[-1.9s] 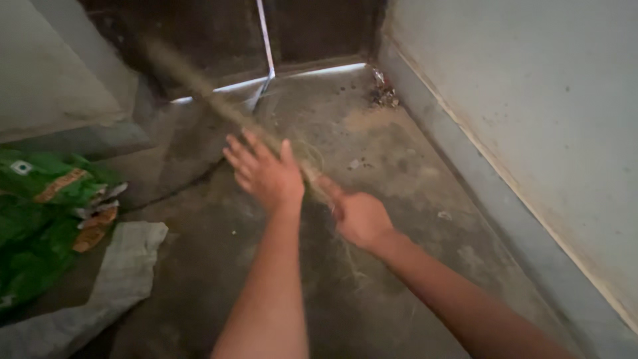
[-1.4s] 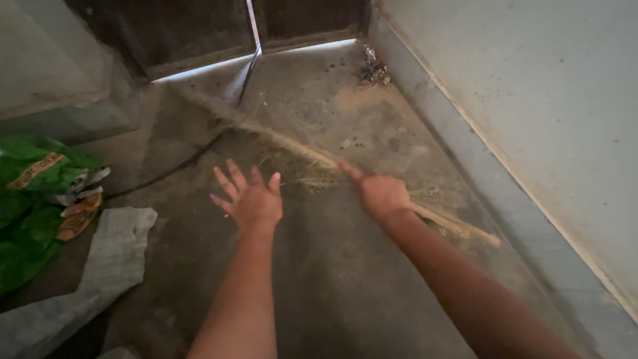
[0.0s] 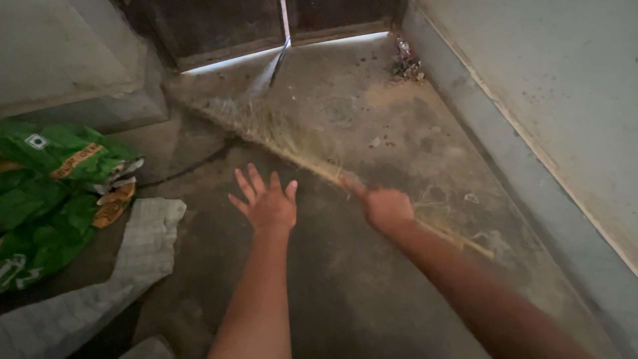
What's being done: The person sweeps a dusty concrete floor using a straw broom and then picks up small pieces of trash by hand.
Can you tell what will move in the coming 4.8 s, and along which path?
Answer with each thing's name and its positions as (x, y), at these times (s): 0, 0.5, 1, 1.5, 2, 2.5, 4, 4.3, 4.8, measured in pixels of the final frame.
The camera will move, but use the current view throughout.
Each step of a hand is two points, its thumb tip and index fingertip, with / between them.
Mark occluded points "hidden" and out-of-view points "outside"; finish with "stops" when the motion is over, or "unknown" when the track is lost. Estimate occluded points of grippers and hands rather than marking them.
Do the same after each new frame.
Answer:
straw broom: (324, 171) (399, 143) (366, 180) (382, 159) (392, 156) (398, 158) (253, 199) (271, 180) (316, 176)
left hand: (292, 182)/(271, 174) (282, 189)/(267, 194) (284, 186)/(268, 190) (282, 185)/(267, 188) (284, 192)/(270, 195) (295, 184)/(279, 189) (231, 194)/(206, 164) (240, 197)/(224, 165) (244, 208)/(234, 172)
right hand: (373, 203)/(344, 178) (412, 168)/(412, 156) (382, 191)/(381, 211) (385, 175)/(381, 172) (391, 165)/(386, 167) (406, 178)/(402, 188) (268, 221)/(267, 212) (268, 206)/(273, 190) (319, 189)/(315, 183)

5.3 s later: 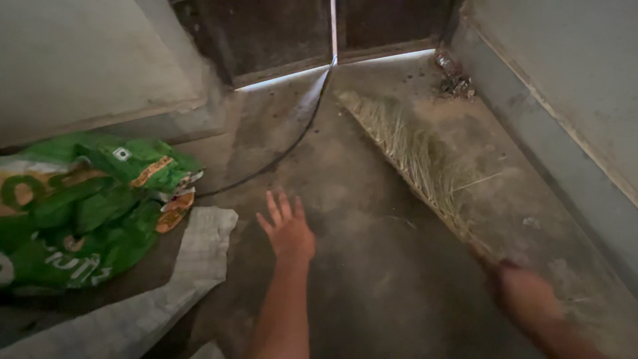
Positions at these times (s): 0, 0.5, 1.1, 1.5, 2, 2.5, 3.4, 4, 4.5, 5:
straw broom: (454, 221) (386, 182) (482, 159) (404, 178) (408, 178) (447, 177) (424, 153) (371, 217) (379, 178) (373, 183)
left hand: (300, 229)/(295, 196) (308, 224)/(304, 192) (316, 220)/(318, 208) (330, 221)/(329, 208) (318, 220)/(313, 190) (341, 205)/(325, 179) (449, 134)/(416, 131) (364, 227)/(372, 202) (377, 197)/(361, 186) (360, 190)/(354, 188)
right hand: (494, 276)/(473, 245) (414, 215)/(408, 200) (487, 185)/(491, 168) (420, 190)/(412, 193) (426, 191)/(422, 191) (458, 195)/(451, 191) (466, 256)/(474, 227) (623, 228)/(627, 228) (621, 236)/(616, 238) (613, 236)/(608, 240)

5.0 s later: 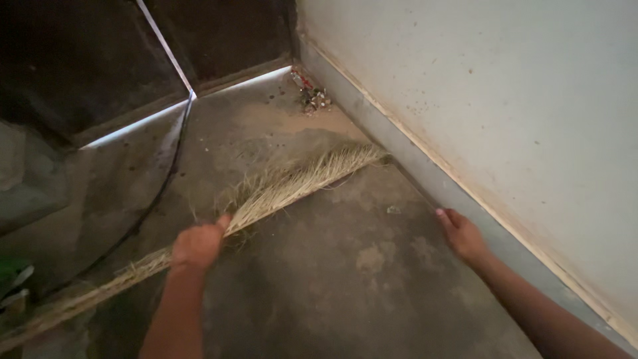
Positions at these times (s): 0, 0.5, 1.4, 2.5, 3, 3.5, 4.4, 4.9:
straw broom: (231, 221) (245, 137) (397, 200) (416, 190) (407, 193) (378, 176) (346, 156) (357, 179)
red shiny wrapper: (298, 79) (298, 79) (298, 79) (298, 79) (318, 41) (311, 39) (283, 42) (269, 53)
left hand: (216, 234)/(213, 232) (257, 153)/(234, 142) (276, 198)/(272, 181) (355, 155)/(336, 119) (348, 159)/(320, 135) (318, 120)/(284, 110) (251, 135)/(222, 123) (299, 137)/(275, 121)
right hand: (440, 212)/(444, 214) (311, 223)/(320, 182) (401, 221)/(411, 206) (426, 203)/(427, 200) (420, 205)/(424, 204) (394, 184)/(390, 185) (341, 163)/(347, 174) (365, 188)/(368, 190)

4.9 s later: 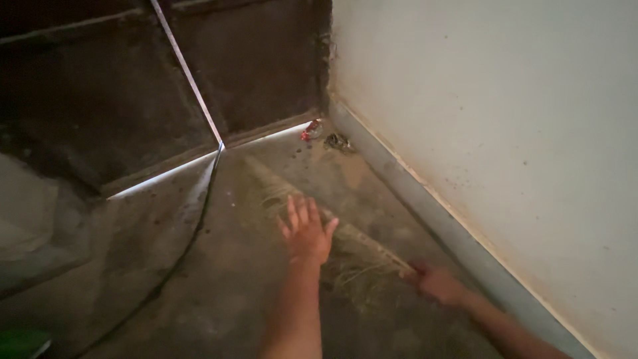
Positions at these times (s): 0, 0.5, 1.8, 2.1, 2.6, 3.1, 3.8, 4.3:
straw broom: (394, 261) (389, 269) (345, 246) (376, 236) (380, 256) (396, 266) (391, 258) (384, 228)
left hand: (337, 219)/(311, 198) (336, 229)/(316, 206) (337, 230)/(313, 201) (334, 230)/(311, 202) (347, 230)/(324, 204) (343, 233)/(321, 207) (343, 233)/(321, 199) (342, 233)/(322, 199)
right hand: (404, 275)/(405, 272) (393, 278)/(399, 281) (347, 252)/(350, 262) (373, 243)/(373, 254) (382, 267)/(387, 272) (406, 279)/(417, 270) (398, 272)/(410, 265) (386, 243)/(401, 238)

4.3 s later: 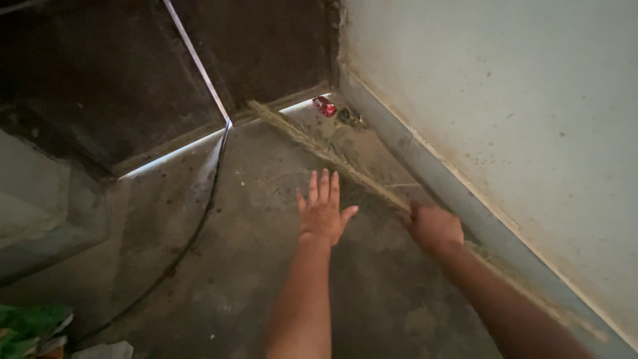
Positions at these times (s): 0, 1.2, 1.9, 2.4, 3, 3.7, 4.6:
straw broom: (399, 203) (408, 217) (412, 227) (403, 214) (421, 220) (456, 257) (349, 238)
red shiny wrapper: (324, 106) (324, 106) (324, 106) (324, 106) (324, 106) (324, 106) (354, 96)
left hand: (355, 208)/(333, 173) (353, 209)/(334, 179) (355, 207)/(336, 178) (354, 206)/(336, 177) (342, 206)/(324, 175) (341, 210)/(323, 182) (317, 206)/(293, 182)
right hand: (401, 218)/(416, 213) (410, 231)/(428, 227) (423, 242)/(440, 233) (404, 230)/(422, 227) (423, 235)/(440, 233) (457, 286)/(473, 272) (346, 252)/(339, 260)

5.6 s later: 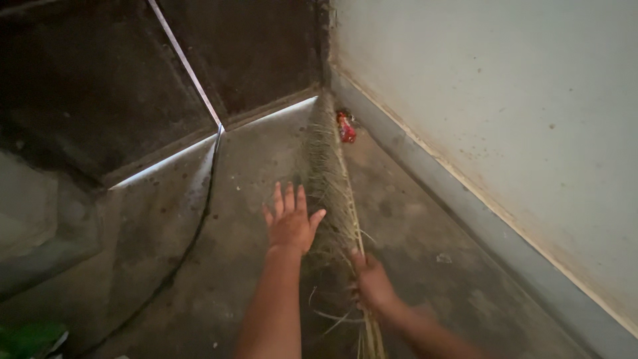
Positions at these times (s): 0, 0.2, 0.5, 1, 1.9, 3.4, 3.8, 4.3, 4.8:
straw broom: (354, 239) (353, 257) (375, 250) (415, 230) (242, 178) (235, 162) (254, 164) (254, 159) (232, 167)
left hand: (322, 211)/(298, 187) (324, 211)/(299, 186) (331, 210)/(306, 184) (352, 210)/(328, 182) (244, 187)/(235, 189) (232, 162)/(230, 166) (263, 156)/(264, 159) (261, 154)/(262, 156) (236, 173)/(230, 173)
right hand: (353, 250)/(350, 260) (356, 271)/(354, 283) (378, 269)/(384, 276) (420, 244)/(429, 239) (355, 214)/(358, 193) (385, 135)/(387, 113) (377, 144)/(376, 121) (370, 151)/(365, 131) (386, 150)/(381, 129)

